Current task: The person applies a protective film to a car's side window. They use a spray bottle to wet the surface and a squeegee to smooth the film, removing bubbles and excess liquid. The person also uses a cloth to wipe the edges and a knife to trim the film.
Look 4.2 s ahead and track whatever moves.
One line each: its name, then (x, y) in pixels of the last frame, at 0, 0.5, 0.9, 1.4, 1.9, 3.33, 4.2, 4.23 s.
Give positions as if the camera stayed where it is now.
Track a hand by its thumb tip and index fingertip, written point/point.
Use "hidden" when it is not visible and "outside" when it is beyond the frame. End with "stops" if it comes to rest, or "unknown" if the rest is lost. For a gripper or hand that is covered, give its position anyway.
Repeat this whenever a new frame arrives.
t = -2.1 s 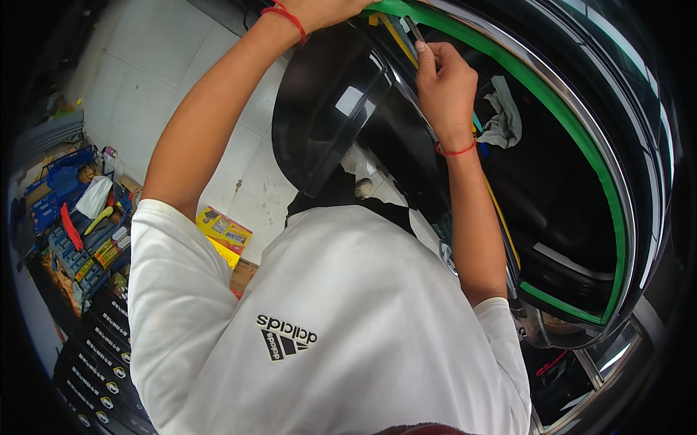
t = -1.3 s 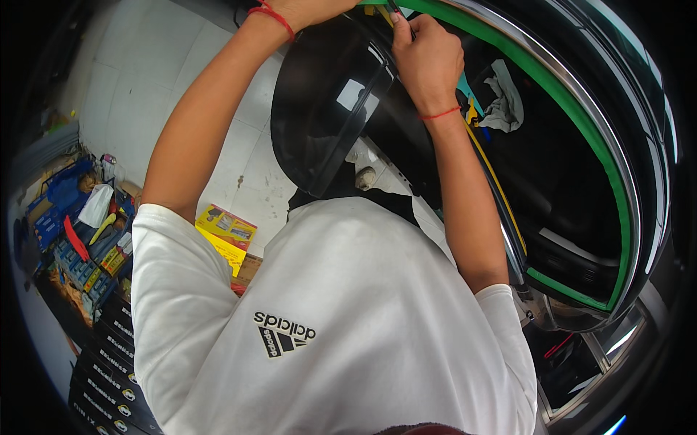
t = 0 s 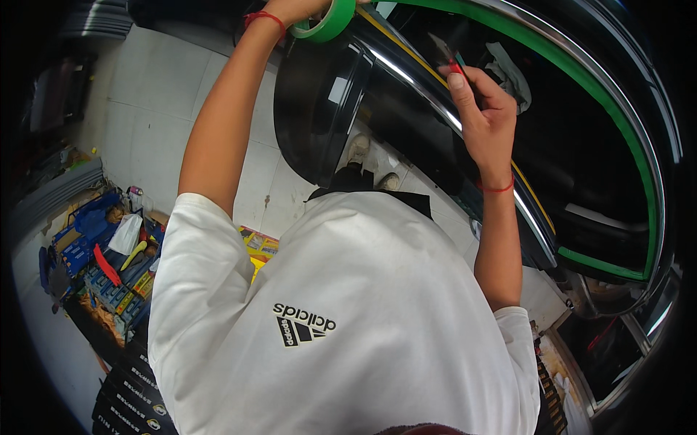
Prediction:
green masking tape roll: (325, 20) (323, 21) (311, 27) (325, 20) (324, 21) (462, 27) hidden hidden
red and black utility knife: (450, 60) (474, 71) (467, 66) (452, 56) (423, 45) (608, 219) (552, 279) (555, 279)
left hand: outside outside outside outside outside (509, 16)/(515, 7) (661, 207)/(669, 219) (658, 207)/(667, 219)
right hand: (456, 73)/(447, 70) (453, 48)/(459, 37) (483, 54)/(475, 42) (466, 40)/(460, 35) (432, 29)/(430, 24) (603, 194)/(613, 176) (543, 288)/(549, 274) (547, 288)/(551, 274)

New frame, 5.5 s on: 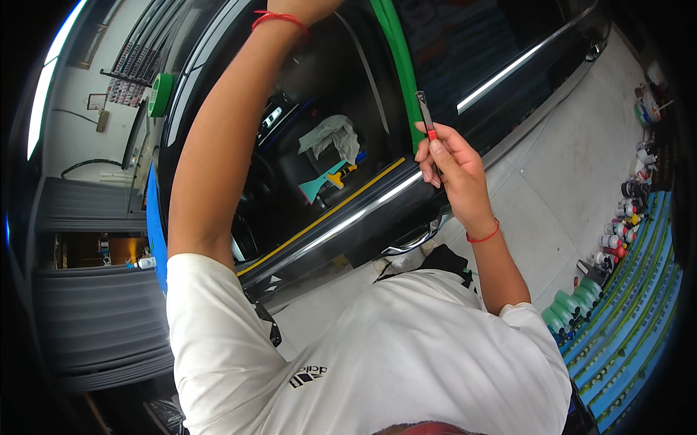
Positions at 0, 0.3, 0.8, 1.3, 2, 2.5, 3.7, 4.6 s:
red and black utility knife: (428, 122) (417, 129) (430, 140) (416, 144) (365, 40) (340, 37) (395, 55) (479, 135)
left hand: outside outside (356, 23)/outside (353, 48)/(317, 12) (284, 37)/(265, 25) (294, 34)/(302, 42) (299, 24)/(309, 44) (316, 22)/(272, 20)
right hand: (430, 142)/(410, 131) (427, 146)/(409, 134) (437, 160)/(419, 146) (425, 162)/(407, 151) (376, 54)/(375, 59) (351, 47)/(362, 60) (410, 67)/(414, 71) (484, 155)/(477, 151)

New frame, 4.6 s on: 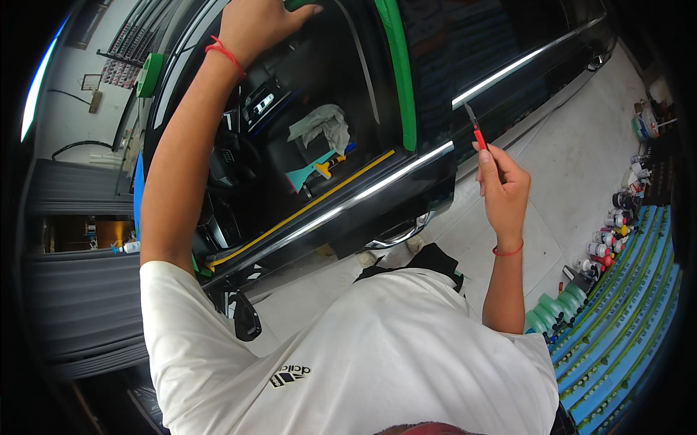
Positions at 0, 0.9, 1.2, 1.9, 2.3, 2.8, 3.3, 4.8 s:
red and black utility knife: (477, 132) (490, 147) (502, 158) (447, 152) (433, 170) (441, 167) (398, 183) hidden
left hand: (320, 4)/outside outside (298, 18)/(271, 22) (216, 106)/(205, 93) (200, 145)/(190, 142) (207, 134)/(184, 124) (304, 10)/(262, 7) (193, 194)/(177, 175)
right hand: (481, 152)/(473, 148) (493, 172)/(485, 159) (504, 177)/(498, 161) (451, 171)/(444, 162) (435, 181)/(427, 170) (438, 181)/(431, 168) (397, 192)/(389, 180) (184, 173)/(203, 182)

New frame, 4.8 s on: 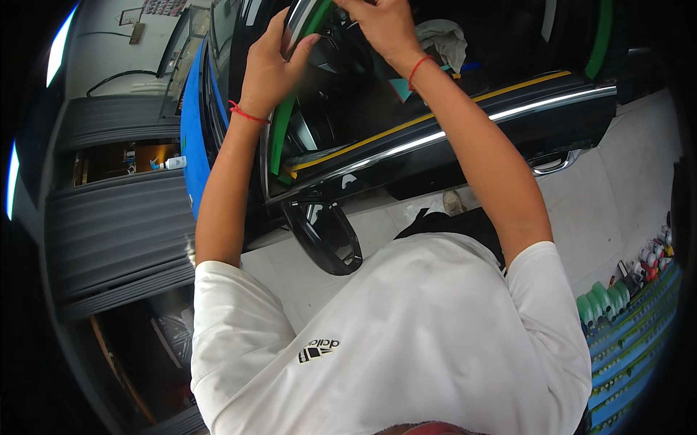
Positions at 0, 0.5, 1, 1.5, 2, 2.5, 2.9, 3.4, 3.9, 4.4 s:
red and black utility knife: hidden (343, 58) (343, 57) (361, 57) (341, 48) (326, 92) (335, 116) (344, 149) (293, 145) (302, 143)
left hand: (321, 40)/(297, 12) (299, 67)/(283, 42) (302, 66)/(284, 49) (310, 55)/(283, 64) (312, 81)/(285, 58) (264, 108)/(242, 89) (285, 120)/(234, 90) (278, 162)/(236, 134) (281, 170)/(241, 144) (287, 162)/(240, 140)
right hand: outside/(352, 20) (314, 57)/(344, 68) (324, 54)/(315, 62) (339, 59)/(325, 62) (306, 57)/(334, 66) (299, 100)/(330, 104) (310, 131)/(334, 132) (323, 159)/(347, 164) (287, 150)/(290, 145) (292, 146)/(286, 144)

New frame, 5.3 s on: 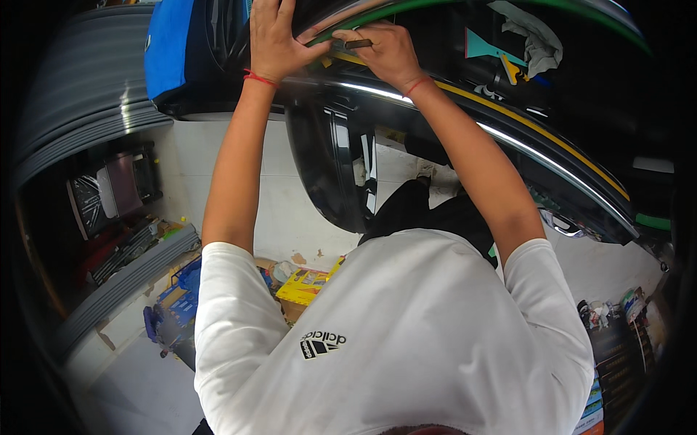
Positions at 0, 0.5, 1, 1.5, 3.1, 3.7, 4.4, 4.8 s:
red and black utility knife: (357, 43) (582, 31) hidden hidden (629, 187) (634, 185) (630, 189) (621, 196)
left hand: (331, 35)/outside (332, 61)/(378, 32) outside outside outside (325, 10)/outside (303, 46)/(312, 36) outside
right hand: (354, 40)/(334, 31) (546, 14)/(542, 23) (608, 221)/(600, 232) (591, 224)/(586, 236) (621, 168)/(611, 189) (627, 169)/(618, 190) (624, 169)/(615, 188) (612, 176)/(604, 193)

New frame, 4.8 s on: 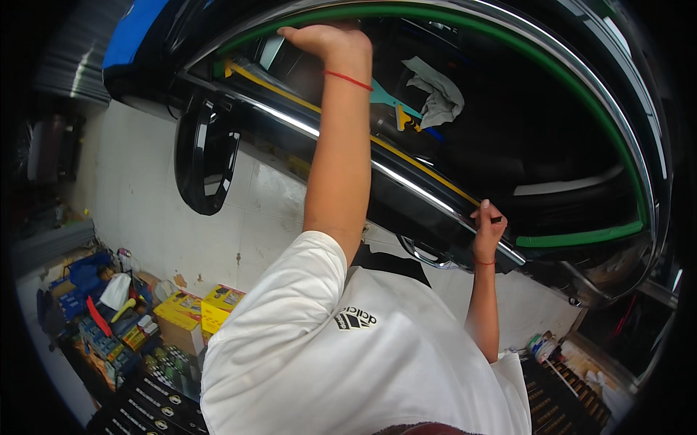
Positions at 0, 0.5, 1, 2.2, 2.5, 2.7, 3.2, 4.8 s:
red and black utility knife: (495, 220) (484, 212) (476, 209) (494, 217) (495, 221) (496, 223) (498, 244) hidden
left hand: (277, 16)/outside (508, 56)/(523, 52) (558, 65)/(565, 63) (610, 156)/(600, 140) (540, 61)/(531, 61) (445, 18)/(440, 23) (518, 42)/(528, 68) (137, 90)/(150, 90)
right hand: (484, 200)/(475, 219) (475, 195)/(466, 211) (471, 194)/(462, 209) (492, 198)/(472, 211) (492, 198)/(472, 213) (491, 200)/(471, 216) (503, 224)/(479, 235) (641, 116)/(643, 78)

